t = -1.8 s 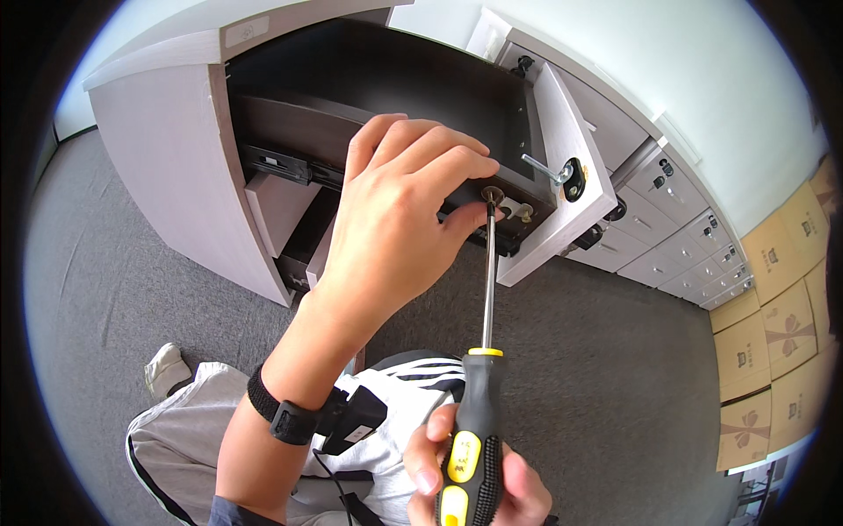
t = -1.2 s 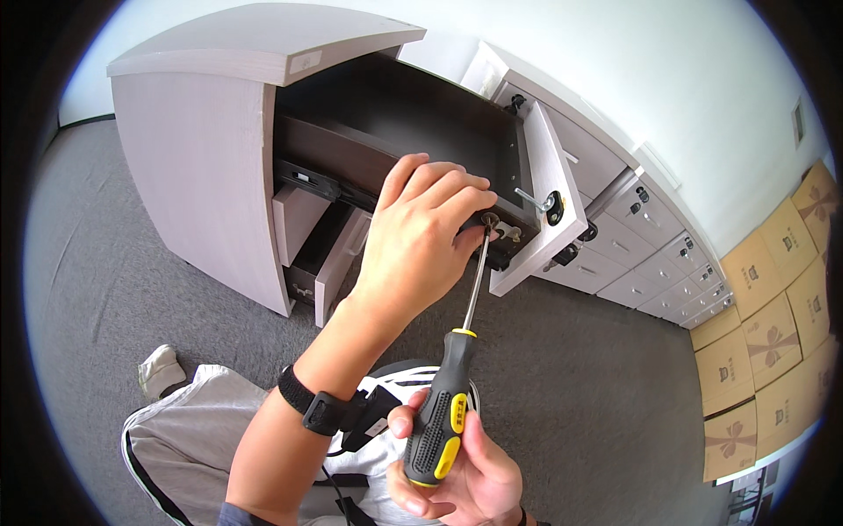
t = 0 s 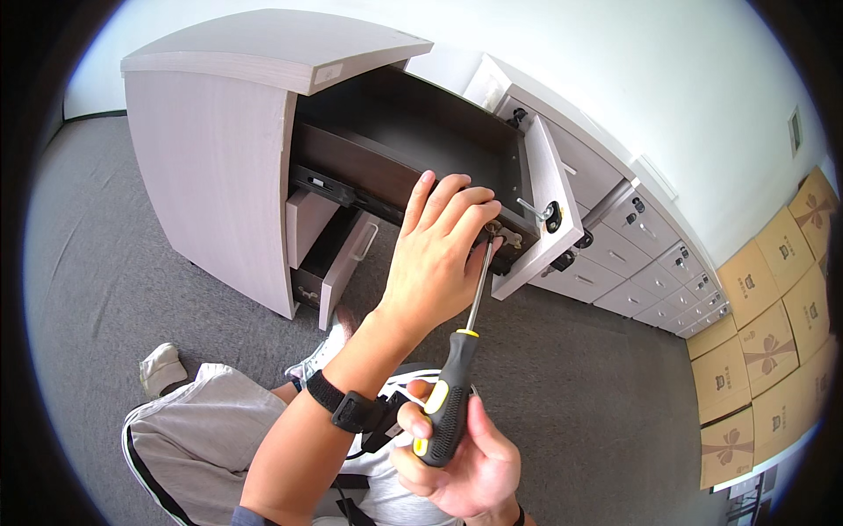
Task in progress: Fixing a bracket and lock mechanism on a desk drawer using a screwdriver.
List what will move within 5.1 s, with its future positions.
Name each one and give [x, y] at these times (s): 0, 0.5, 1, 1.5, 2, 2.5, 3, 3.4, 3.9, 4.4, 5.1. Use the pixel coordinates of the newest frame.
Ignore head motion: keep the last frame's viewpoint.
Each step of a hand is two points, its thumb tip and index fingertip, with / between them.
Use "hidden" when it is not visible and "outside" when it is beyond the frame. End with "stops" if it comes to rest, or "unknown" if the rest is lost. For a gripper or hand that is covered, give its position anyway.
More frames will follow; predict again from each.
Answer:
black and yellow screwdriver: [458, 359] [451, 351] [464, 350] [464, 383] [463, 372] [469, 369] [489, 366] [468, 362] [481, 358] [464, 356] [465, 357]
left hand: [488, 239]/[497, 208] [481, 234]/[493, 205] [485, 236]/[491, 208] [480, 285]/[512, 310] [482, 272]/[503, 298] [487, 269]/[508, 295] [474, 284]/[513, 311] [492, 341]/[497, 340] [474, 338]/[509, 337] [479, 340]/[472, 331] [480, 332]/[472, 329]
right hand: [482, 390]/[410, 380] [474, 397]/[406, 372] [491, 406]/[424, 398] [468, 450]/[416, 423] [454, 429]/[416, 408] [469, 427]/[410, 403] [529, 423]/[445, 417] [501, 434]/[427, 402] [505, 420]/[431, 405] [511, 307]/[491, 276] [523, 279]/[492, 238]

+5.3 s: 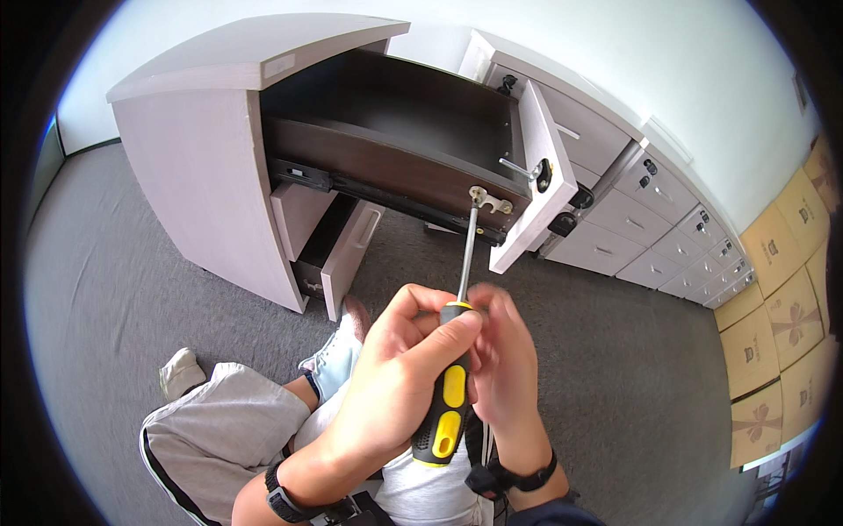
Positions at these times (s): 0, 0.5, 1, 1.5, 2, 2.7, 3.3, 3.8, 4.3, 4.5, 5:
black and yellow screwdriver: [453, 337] [469, 340] [467, 337] [471, 337] [459, 339] [468, 338] [464, 336] [471, 328] [469, 333] [469, 336] [453, 325]
left hand: [469, 310]/[461, 307] [476, 297]/[472, 306] [465, 303]/[493, 306] [469, 308]/[501, 311] [440, 307]/[475, 309] [463, 304]/[489, 321] [458, 295]/[476, 316] [470, 255]/[465, 300] [451, 287]/[483, 305] [457, 307]/[488, 311] [455, 275]/[481, 290]
right hand: [499, 295]/[466, 282] [499, 411]/[414, 413] [494, 409]/[429, 407] [523, 379]/[417, 399] [431, 405]/[430, 378] [497, 428]/[424, 407] [487, 422]/[416, 410] [508, 398]/[389, 374] [507, 412]/[410, 392] [490, 416]/[426, 393] [482, 403]/[390, 384]

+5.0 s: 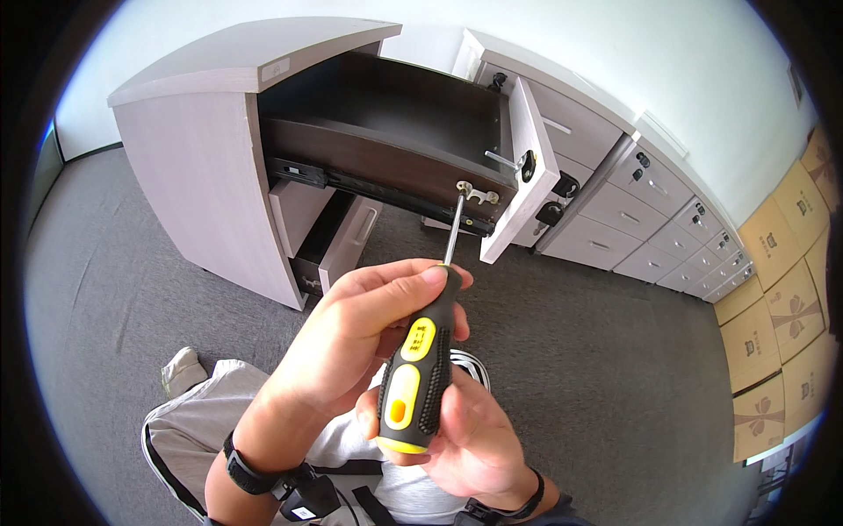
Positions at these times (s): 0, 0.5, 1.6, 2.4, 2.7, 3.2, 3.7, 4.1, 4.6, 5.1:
black and yellow screwdriver: [436, 310] [457, 310] [410, 316] [433, 321] [445, 317] [457, 313] [436, 315] [436, 316] [441, 313] [452, 316]
left hand: [436, 262]/[465, 278] [449, 260]/[481, 278] [426, 271]/[436, 275] [418, 308]/[454, 272] [444, 311]/[451, 274] [425, 314]/[458, 274] [426, 310]/[465, 311] [435, 323]/[441, 343] [436, 300]/[462, 322] [429, 302]/[473, 311]
right hand: [463, 384]/[377, 369] [506, 367]/[396, 372] [433, 386]/[366, 371] [478, 369]/[392, 364] [497, 384]/[397, 382] [504, 366]/[401, 368] [471, 373]/[394, 401] [471, 372]/[391, 392] [497, 357]/[398, 388] [497, 353]/[425, 394]

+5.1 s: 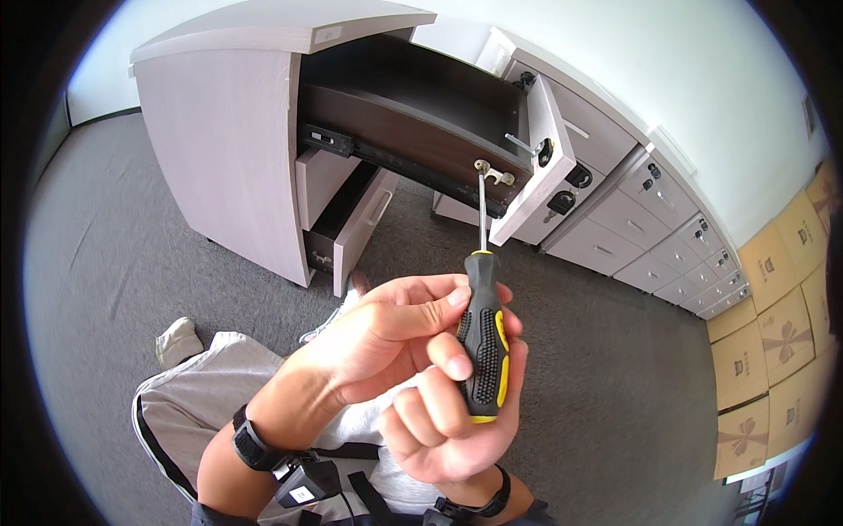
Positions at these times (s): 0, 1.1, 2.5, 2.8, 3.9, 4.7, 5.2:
black and yellow screwdriver: [483, 293] [472, 291] [493, 291] [472, 289] [474, 287] [491, 321] [495, 331]
left hand: [464, 277]/[500, 292] [457, 280]/[478, 303] [472, 278]/[515, 300] [467, 277]/[485, 304] [465, 266]/[487, 285] [470, 184]/[464, 149] [493, 174]/[487, 141]
right hand: [519, 333]/[458, 364] [506, 332]/[446, 364] [540, 336]/[497, 366] [517, 340]/[429, 358] [515, 320]/[452, 345] [524, 365]/[446, 378] [504, 389]/[443, 381]

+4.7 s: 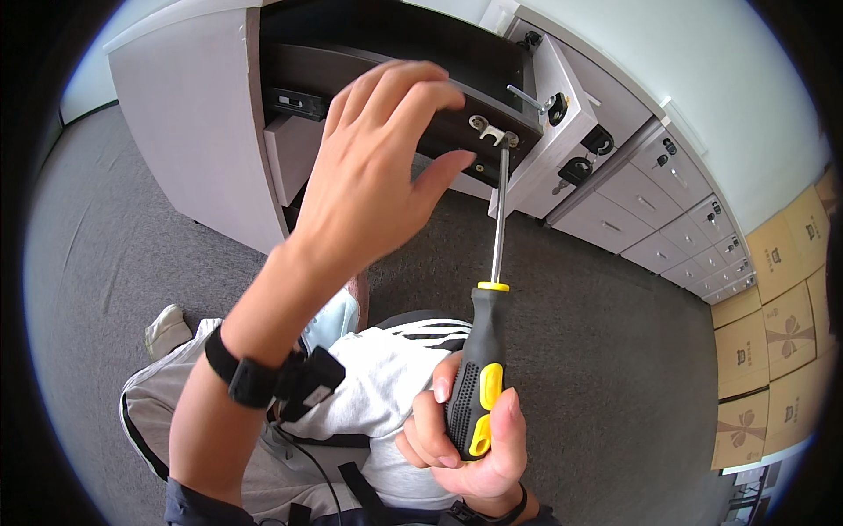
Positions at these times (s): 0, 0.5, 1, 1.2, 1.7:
black and yellow screwdriver: [487, 318] [493, 325] [511, 328] [498, 323] [498, 328]
left hand: [461, 145]/[453, 101] [491, 134]/[483, 94] [513, 145]/[499, 97] [512, 147]/[496, 99] [501, 146]/[488, 98]
right hand: [527, 376]/[430, 387] [502, 399]/[431, 382] [517, 395]/[445, 387] [495, 384]/[442, 375] [520, 384]/[437, 382]

